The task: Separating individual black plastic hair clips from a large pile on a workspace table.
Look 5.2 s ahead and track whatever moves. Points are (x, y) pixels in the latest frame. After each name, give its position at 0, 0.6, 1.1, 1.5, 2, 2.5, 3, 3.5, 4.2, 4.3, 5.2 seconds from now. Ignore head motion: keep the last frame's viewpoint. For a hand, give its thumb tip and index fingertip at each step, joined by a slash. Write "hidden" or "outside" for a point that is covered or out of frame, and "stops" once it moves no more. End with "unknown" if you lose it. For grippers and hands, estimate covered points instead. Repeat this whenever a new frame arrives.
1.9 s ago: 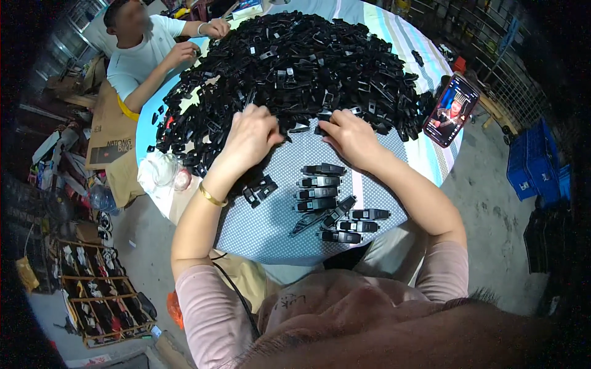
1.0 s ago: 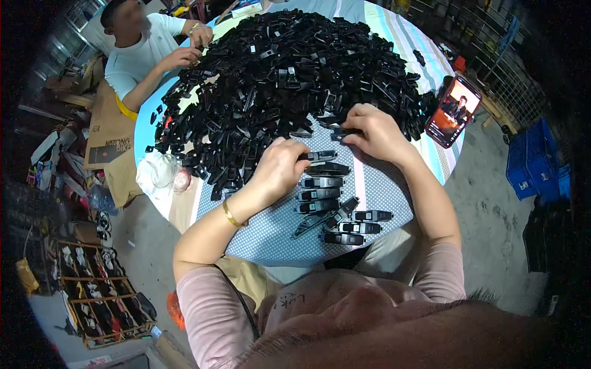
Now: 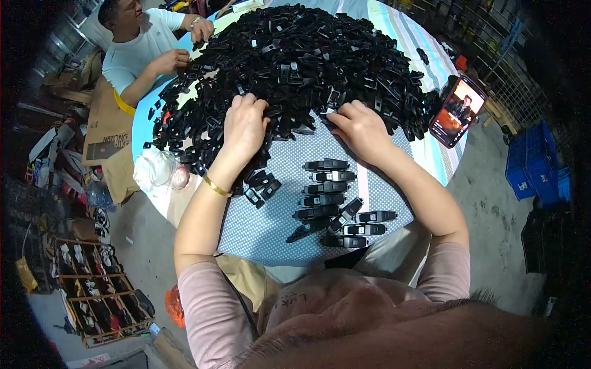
black plastic clip: (327, 165) (327, 165) (327, 165) (329, 173) (326, 182) stops
black plastic clip: hidden (302, 140) (313, 152) (308, 147) (312, 156) (320, 155) (328, 173) (328, 173) (328, 173) (327, 177) (326, 181)
black plastic clip: hidden hidden hidden hidden hidden hidden hidden hidden hidden (311, 167) (319, 156)
black plastic clip: (332, 176) (332, 176) (332, 176) (342, 178) (353, 194) stops
left hand: (265, 120)/(264, 103) (305, 153)/(304, 135) (309, 160)/(307, 149) (314, 171)/(312, 162) (304, 166)/(302, 153) (307, 164)/(304, 154) (275, 117)/(262, 102) (237, 104)/(232, 82) (313, 158)/(317, 150) (313, 161)/(319, 158) (310, 161)/(306, 152)
right hand: (336, 131)/(331, 116) (340, 143)/(333, 131) (344, 140)/(339, 127) (345, 133)/(340, 119) (326, 160)/(322, 148) (334, 160)/(330, 145) (332, 146)/(335, 128) (334, 139)/(330, 133) (347, 153)/(343, 138) (345, 151)/(341, 134) (342, 157)/(338, 142)

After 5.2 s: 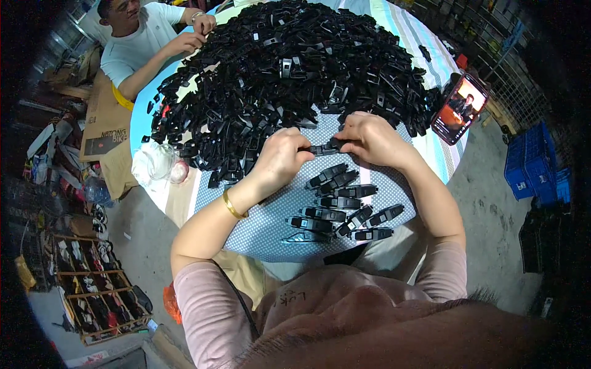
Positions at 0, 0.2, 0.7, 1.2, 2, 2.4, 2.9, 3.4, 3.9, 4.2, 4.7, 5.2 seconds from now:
black plastic clip: hidden hidden hidden (309, 120) (315, 159) (326, 158) (324, 155) (329, 174) stops
black plastic clip: hidden hidden hidden hidden hidden hidden hidden hidden (276, 99) (326, 148) (324, 135) (328, 137)
left hand: (310, 155)/(307, 146) (310, 156)/(307, 148) (317, 156)/(316, 144) (299, 113)/(303, 107) (299, 162)/(329, 151) (317, 167)/(322, 153) (315, 166)/(311, 157) (281, 103)/(275, 92) (265, 94)/(271, 95) (319, 149)/(318, 139) (318, 150)/(315, 132) (316, 146)/(312, 139)
right hand: (343, 152)/(338, 137) (343, 154)/(341, 141) (334, 151)/(334, 140) (352, 122)/(345, 107) (345, 168)/(341, 156) (345, 157)/(338, 144) (335, 166)/(331, 151) (340, 127)/(342, 110) (354, 126)/(347, 112) (353, 125)/(347, 112) (336, 143)/(331, 128) (339, 148)/(336, 132)

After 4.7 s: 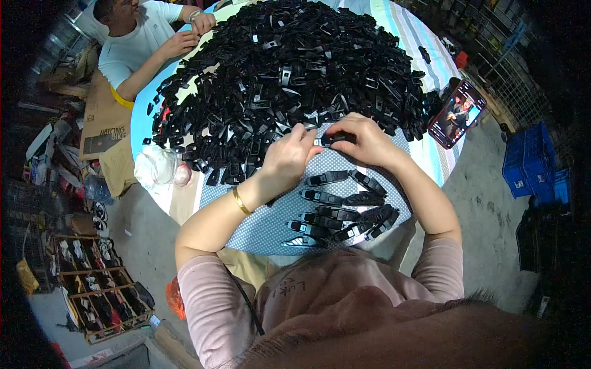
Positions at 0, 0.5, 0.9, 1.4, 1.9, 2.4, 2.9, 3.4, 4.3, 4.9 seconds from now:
black plastic clip: (323, 140) (327, 142) (327, 168) stops
black plastic clip: hidden hidden hidden hidden (250, 102) (317, 144) (319, 161) (324, 155) (330, 185) (330, 185)
left hand: (317, 154)/(314, 136) (315, 150)/(311, 142) (304, 142)/(298, 135) (255, 109)/(253, 95) (254, 111)/(249, 97) (322, 155)/(321, 127) (311, 165)/(325, 153) (314, 165)/(303, 158) (281, 104)/(273, 94) (315, 169)/(305, 161)
right hand: (335, 147)/(330, 132) (338, 151)/(335, 136) (333, 159)/(332, 147) (348, 129)/(341, 118) (333, 147)/(325, 132) (347, 147)/(340, 131) (345, 176)/(337, 162) (342, 160)/(337, 145) (333, 138)/(331, 126) (338, 157)/(334, 143)

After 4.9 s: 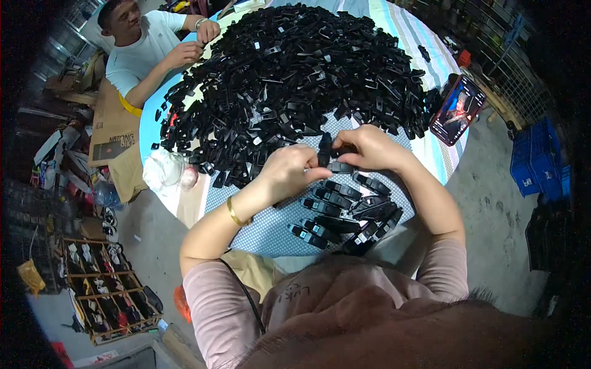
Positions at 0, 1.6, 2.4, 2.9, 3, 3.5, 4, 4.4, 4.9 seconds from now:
black plastic clip: (324, 149) (330, 176) stops
left hand: (319, 170)/(308, 162) (249, 106)/(256, 94) (237, 99)/(241, 94) (318, 168)/(320, 154) (323, 166)/(324, 154) (314, 163)/(312, 153) (315, 164)/(312, 153) (319, 163)/(314, 154) (236, 108)/(229, 101)
right hand: (341, 158)/(337, 144) (344, 127)/(344, 104) (333, 150)/(328, 139) (339, 153)/(331, 135) (342, 144)/(335, 127) (344, 156)/(336, 140) (345, 156)/(340, 142) (343, 174)/(341, 161) (347, 138)/(347, 130)

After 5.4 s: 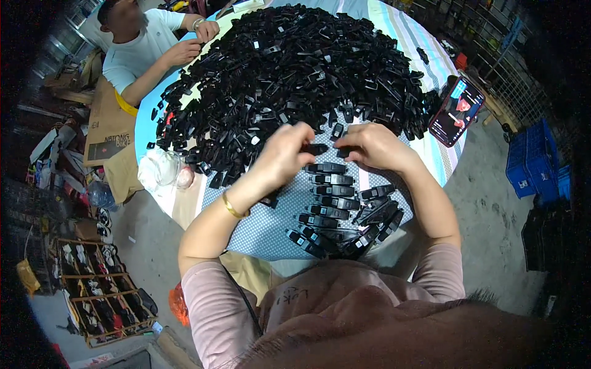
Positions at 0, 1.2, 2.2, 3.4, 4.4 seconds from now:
black plastic clip: (314, 149) (313, 163) (334, 170) (328, 189) (328, 189)
black plastic clip: hidden hidden hidden (322, 153) (328, 178)
left hand: (310, 158)/(307, 139) (305, 166)/(323, 159) (321, 170)/(315, 158) (312, 161)/(311, 150) (241, 107)/(231, 96)
right hand: (344, 163)/(342, 145) (349, 155)/(348, 138) (336, 158)/(334, 144) (332, 158)/(327, 144) (352, 131)/(356, 113)

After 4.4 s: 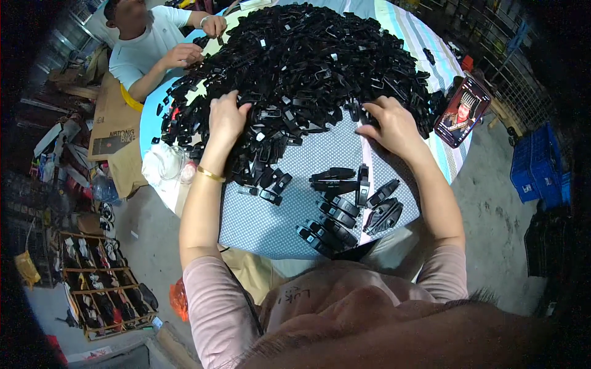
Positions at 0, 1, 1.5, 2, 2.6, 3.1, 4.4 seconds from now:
black plastic clip: hidden (326, 150) (328, 151) (327, 162) stops
left hand: (248, 103)/(239, 92) (320, 160)/(321, 147) (320, 160)/(314, 151) (300, 134)/(292, 126) (235, 94)/(233, 84) (242, 72)/(238, 74) (320, 156)/(335, 144)
right hand: (358, 130)/(362, 113) (346, 154)/(335, 140) (347, 156)/(341, 141) (349, 144)/(353, 129) (364, 126)/(367, 113) (354, 145)/(348, 128) (351, 155)/(351, 140)

